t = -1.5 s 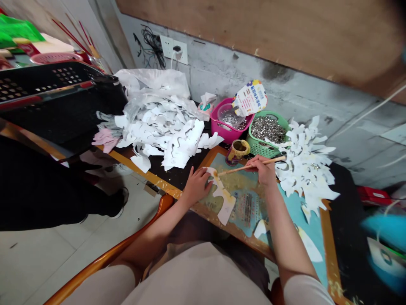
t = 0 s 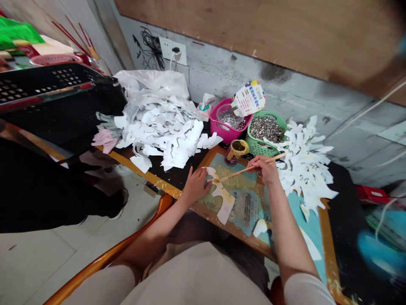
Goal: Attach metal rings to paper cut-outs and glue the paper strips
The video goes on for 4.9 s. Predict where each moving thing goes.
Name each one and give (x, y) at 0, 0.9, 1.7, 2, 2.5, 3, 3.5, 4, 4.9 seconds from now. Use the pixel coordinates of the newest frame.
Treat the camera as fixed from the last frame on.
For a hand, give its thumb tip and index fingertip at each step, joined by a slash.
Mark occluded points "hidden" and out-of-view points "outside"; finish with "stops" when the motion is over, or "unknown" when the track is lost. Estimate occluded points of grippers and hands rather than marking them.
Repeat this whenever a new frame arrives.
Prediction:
long wooden glue brush: (250, 169) (260, 176) (264, 199) (261, 201) (261, 201) (259, 202) (257, 201) (261, 194) (261, 197)
white scalloped paper cut-out: (222, 193) (220, 190) (215, 200) (215, 203) stops
left hand: (211, 181)/(210, 175) (225, 207)/(224, 198) (209, 233)/(208, 235) (208, 218)/(211, 210) (209, 211)/(211, 194) stops
right hand: (257, 163)/(255, 165) (265, 172)/(263, 174) (274, 193)/(271, 194) (262, 200)/(263, 201) (265, 198)/(265, 198) (263, 196)/(263, 197) (263, 197)/(263, 198) (264, 193)/(264, 194) (264, 194)/(264, 195)

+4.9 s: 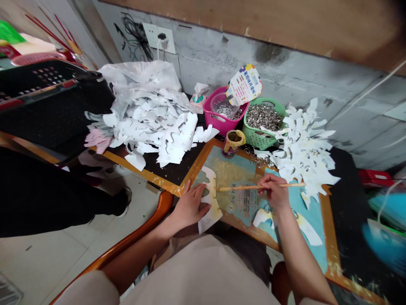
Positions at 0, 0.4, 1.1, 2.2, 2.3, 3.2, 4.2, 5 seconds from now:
long wooden glue brush: (259, 187) (256, 182) (262, 188) (283, 197) (296, 192) (275, 123) (293, 173) (303, 184)
white scalloped paper cut-out: (213, 197) (213, 197) (211, 199) (230, 192) (231, 192) (219, 187) (224, 189) (233, 192)
left hand: (207, 205)/(209, 186) (208, 205)/(209, 186) (212, 171)/(208, 170) (228, 173)/(219, 163) (227, 172)/(218, 163) (217, 163)/(216, 161) (224, 166)/(223, 165) (235, 170)/(234, 168)
right hand: (262, 183)/(261, 185) (257, 179)/(257, 181) (267, 189)/(267, 188) (289, 207)/(291, 204) (302, 197)/(301, 195) (276, 112)/(268, 127) (315, 164)/(304, 174) (327, 177)/(316, 182)

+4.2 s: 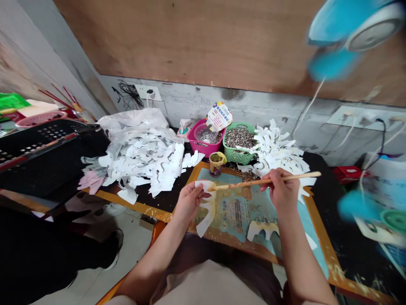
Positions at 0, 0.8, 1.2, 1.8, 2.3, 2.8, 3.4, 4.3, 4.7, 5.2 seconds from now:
long wooden glue brush: (261, 181) (273, 189) (286, 176) (380, 240) (330, 226) (292, 198) (275, 187) (304, 187) (326, 207) (317, 209)
white scalloped paper cut-out: (210, 206) (218, 207) (221, 207) (283, 167) (250, 183) (245, 196) (246, 197) (266, 202) (269, 201) (269, 200)
left hand: (206, 185)/(207, 184) (215, 187)/(216, 185) (217, 189)/(218, 186) (278, 167)/(277, 165) (238, 184)/(235, 178) (222, 199)/(221, 196) (222, 201)/(223, 199) (259, 193)/(261, 194) (248, 195)/(253, 199) (247, 195)/(252, 197)
right hand: (273, 171)/(270, 180) (286, 179)/(282, 185) (302, 183)/(295, 179) outside/(394, 246) (348, 237)/(327, 221) (280, 207)/(277, 199) (267, 200)/(268, 199) (292, 205)/(287, 204) (299, 216)/(299, 214) (292, 217)/(293, 216)

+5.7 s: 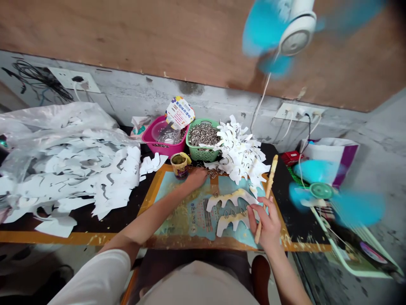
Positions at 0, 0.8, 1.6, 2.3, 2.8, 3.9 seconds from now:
long wooden glue brush: (266, 197) (266, 201) (268, 203) (269, 203) (267, 204) (280, 216)
left hand: (206, 177)/(207, 177) (222, 191)/(224, 191) (199, 171)/(201, 169) (199, 176)/(203, 176) (226, 185)/(231, 185) (231, 190)/(236, 191)
right hand: (250, 209)/(250, 209) (250, 212)/(249, 211) (251, 213)/(251, 212) (253, 214)/(253, 214) (251, 215)/(251, 214) (286, 210)/(276, 211)

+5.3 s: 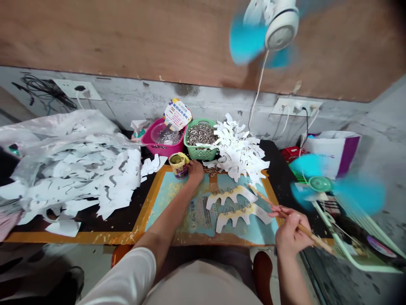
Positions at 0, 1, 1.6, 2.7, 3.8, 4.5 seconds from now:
long wooden glue brush: (287, 217) (296, 223) (294, 224) (172, 151) (185, 164) (183, 171)
small yellow glue cup: (179, 164) (179, 164) (179, 164) (176, 165) (180, 175) (178, 177)
left hand: (197, 168)/(194, 162) (235, 188)/(246, 183) (232, 186)/(243, 179) (182, 178)/(173, 164) (181, 182)/(179, 169) (182, 181)/(179, 170)
right hand: (295, 216)/(284, 213) (307, 223)/(295, 219) (304, 223)/(292, 218) (164, 146)/(179, 157) (170, 166)/(180, 176) (168, 169)/(180, 176)

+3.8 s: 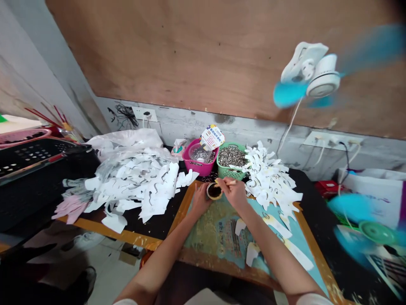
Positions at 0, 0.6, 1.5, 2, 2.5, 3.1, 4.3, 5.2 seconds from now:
long wooden glue brush: (227, 182) (223, 188) (248, 186) (252, 163) (257, 156) (255, 196) (226, 270) (269, 212)
white scalloped paper cut-out: hidden hidden hidden hidden (169, 177) (201, 212) (202, 225) (202, 224)
small yellow glue cup: (214, 191) (212, 193) (212, 182) stops
left hand: (212, 198)/(212, 186) (212, 197)/(211, 187) (214, 194)/(209, 180) (204, 196)/(194, 177) (164, 176)/(162, 169) (198, 233)/(210, 227) (205, 259)/(206, 245) (203, 262)/(206, 243)
right hand: (216, 182)/(219, 192) (212, 184)/(218, 193) (269, 180)/(256, 187) (278, 161)/(263, 165) (282, 154)/(265, 158) (275, 190)/(261, 193) (231, 280)/(219, 274) (324, 217)/(285, 216)

